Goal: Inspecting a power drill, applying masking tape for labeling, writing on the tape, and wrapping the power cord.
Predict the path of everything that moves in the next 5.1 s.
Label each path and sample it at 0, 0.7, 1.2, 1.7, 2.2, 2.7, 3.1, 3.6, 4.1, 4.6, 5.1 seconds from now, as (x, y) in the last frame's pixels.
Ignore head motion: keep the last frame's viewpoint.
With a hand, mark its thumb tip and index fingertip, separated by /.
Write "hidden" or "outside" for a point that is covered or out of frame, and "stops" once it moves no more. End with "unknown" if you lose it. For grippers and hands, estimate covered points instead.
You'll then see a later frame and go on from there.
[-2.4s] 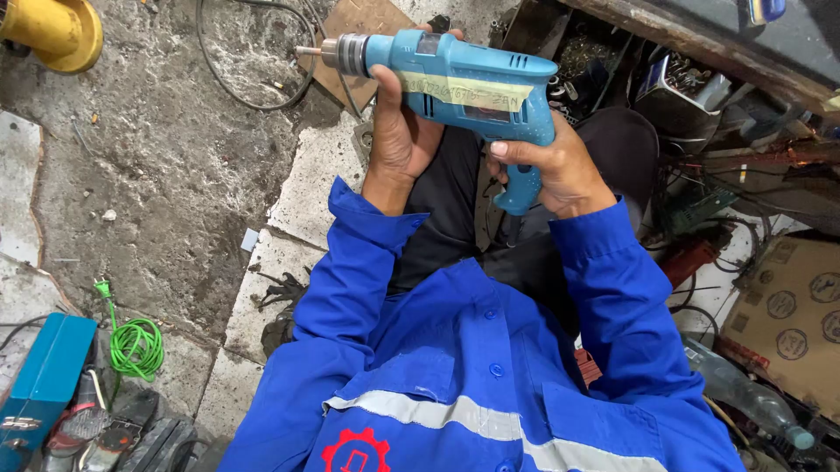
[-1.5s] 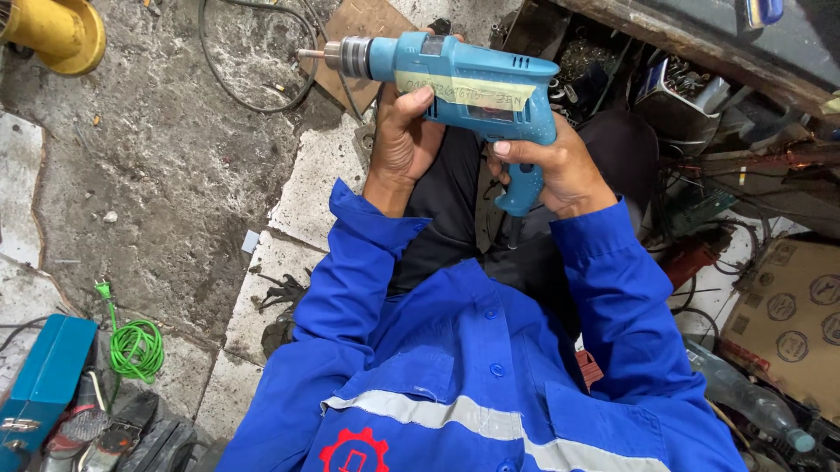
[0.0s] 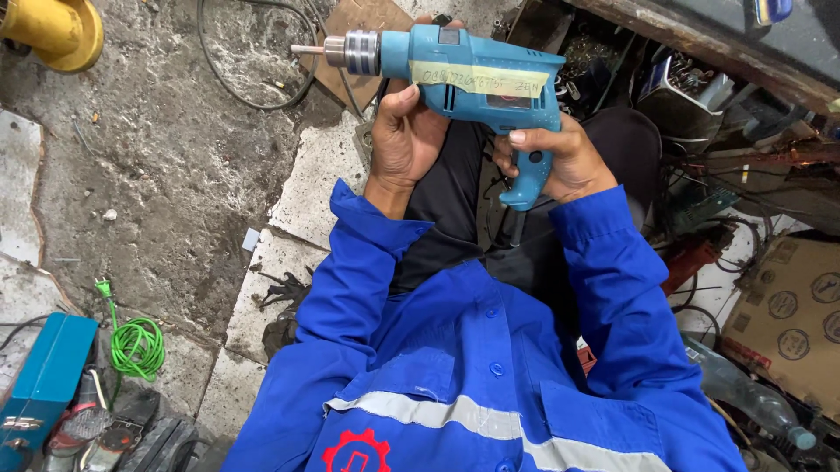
blue power drill: (475, 81) (469, 83) (467, 84) (462, 87) (450, 89) (452, 89) (456, 89) (461, 91) stops
left hand: (418, 95)/(429, 30) (409, 78)/(423, 28) (342, 73)/(415, 20) (336, 73)/(419, 20) (354, 57)/(405, 30) (355, 61)/(406, 29) (359, 61)/(406, 27) (365, 63)/(406, 32) (369, 69)/(407, 31) (367, 71)/(405, 33) (373, 75)/(407, 30)
right hand: (520, 141)/(501, 113) (513, 144)/(497, 113) (512, 145)/(497, 110) (487, 167)/(488, 111) (481, 167)/(483, 130) (482, 172)/(482, 116) (484, 163)/(481, 114) (487, 165)/(490, 120) (490, 160)/(488, 119) (488, 162)/(484, 121) (481, 156)/(493, 117)

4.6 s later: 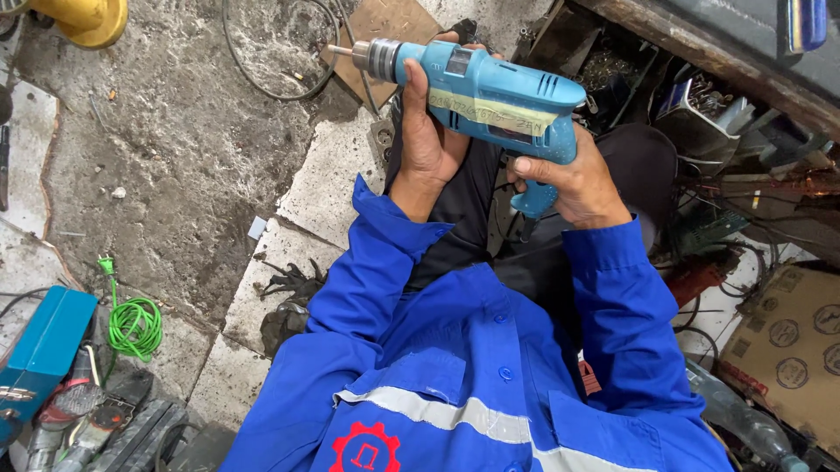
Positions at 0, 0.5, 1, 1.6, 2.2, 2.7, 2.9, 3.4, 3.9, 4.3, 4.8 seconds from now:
blue power drill: (499, 96) (502, 96) (491, 101) (466, 119) (456, 127) (461, 128) (475, 137) (695, 42) outside outside outside
left hand: (408, 70)/(449, 35) (414, 74)/(452, 32) (393, 63)/(450, 27) (379, 61)/(445, 49) (378, 64)/(444, 57) (386, 59)/(452, 57) (397, 56)/(471, 61) outside (735, 83)/outside (730, 46)/outside outside
right hand: (518, 170)/(517, 129) (510, 163)/(526, 126) (504, 182)/(523, 119) (473, 194)/(512, 120) (466, 195)/(506, 130) (469, 199)/(511, 132) (471, 219)/(518, 138) (618, 140)/(725, 103) (670, 89)/(809, 38) (651, 95)/(823, 35) (698, 95)/(811, 25)

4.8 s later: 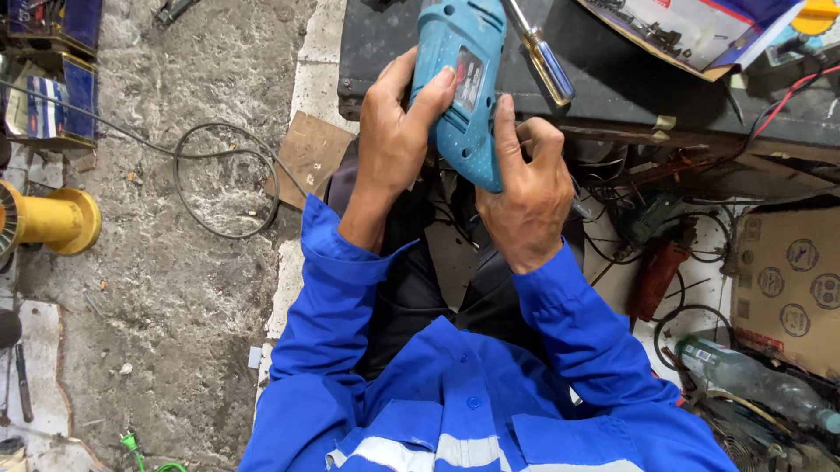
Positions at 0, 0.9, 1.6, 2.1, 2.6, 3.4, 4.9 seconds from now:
blue power drill: (463, 81) (467, 82) (443, 145) (462, 130) (410, 108) (454, 96) (472, 79)
black power plug: hidden hidden (329, 276) (344, 259) (336, 263) (339, 258) hidden
left hand: (446, 81)/(439, 51) (439, 65)/(437, 39) (270, 238)/(273, 236) (358, 264)/(338, 262) (348, 261)/(335, 265) (342, 262)/(334, 266) (485, 130)/(419, 56)
right hand: (487, 153)/(504, 98) (484, 159)/(513, 91) (474, 160)/(483, 123) (494, 162)/(514, 144) (453, 155)/(476, 97) (485, 191)/(506, 121) unknown

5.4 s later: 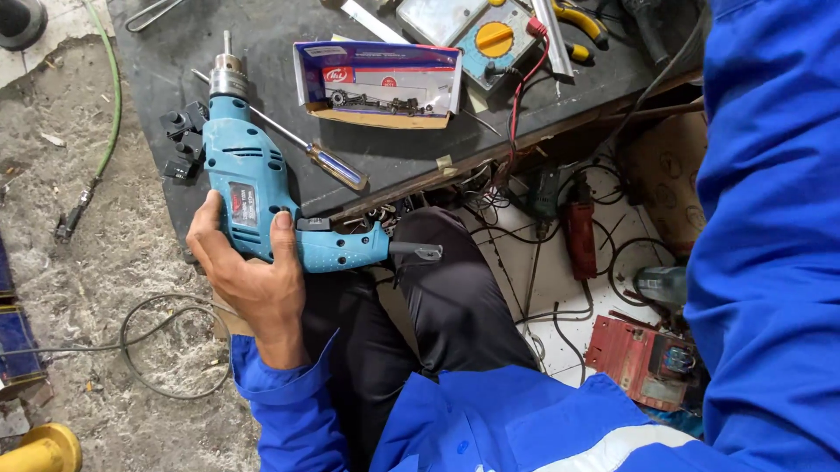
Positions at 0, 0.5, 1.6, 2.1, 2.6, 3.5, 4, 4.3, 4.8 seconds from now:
blue power drill: (252, 190) (246, 195) (245, 192) (239, 195) (214, 224) stops
yellow masking tape roll: hidden hidden hidden hidden hidden (310, 237) (328, 244) (325, 243) (332, 252)
left hand: (289, 212)/(216, 192) (290, 212)/(221, 190) (303, 211)/(231, 190) (294, 190)/(223, 166) (352, 159)/(294, 118) (371, 275)/(351, 267) (381, 288)/(356, 283) (378, 280)/(357, 273) (384, 291)/(361, 284)

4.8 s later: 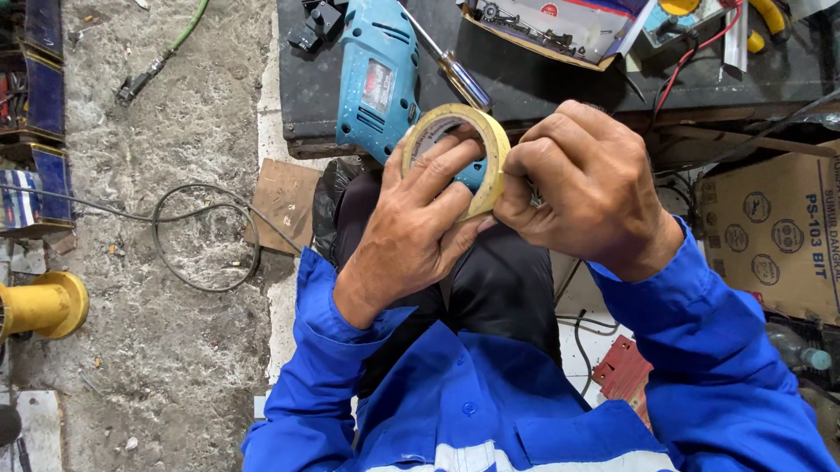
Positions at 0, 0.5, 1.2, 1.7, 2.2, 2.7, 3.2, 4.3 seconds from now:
yellow masking tape roll: (454, 161) (452, 163) (479, 221) (473, 171) (466, 174) (444, 171) (456, 206) (468, 193)
strip of masking tape: hidden hidden hidden hidden hidden (509, 194) (523, 186) (538, 218)
left hand: (493, 219)/(469, 206) (496, 222)/(470, 214) (430, 203)/(456, 184) (464, 225)/(458, 189) (467, 211)/(447, 203) (469, 206)/(484, 147) (478, 207)/(485, 199) (496, 222)/(499, 205)
right hand: (509, 159)/(514, 162) (499, 169)/(501, 158) (525, 227)/(550, 220) (538, 174)/(530, 154) (533, 168)/(541, 169) (537, 189)/(554, 189) (501, 237)/(574, 126) (501, 209)/(509, 190)

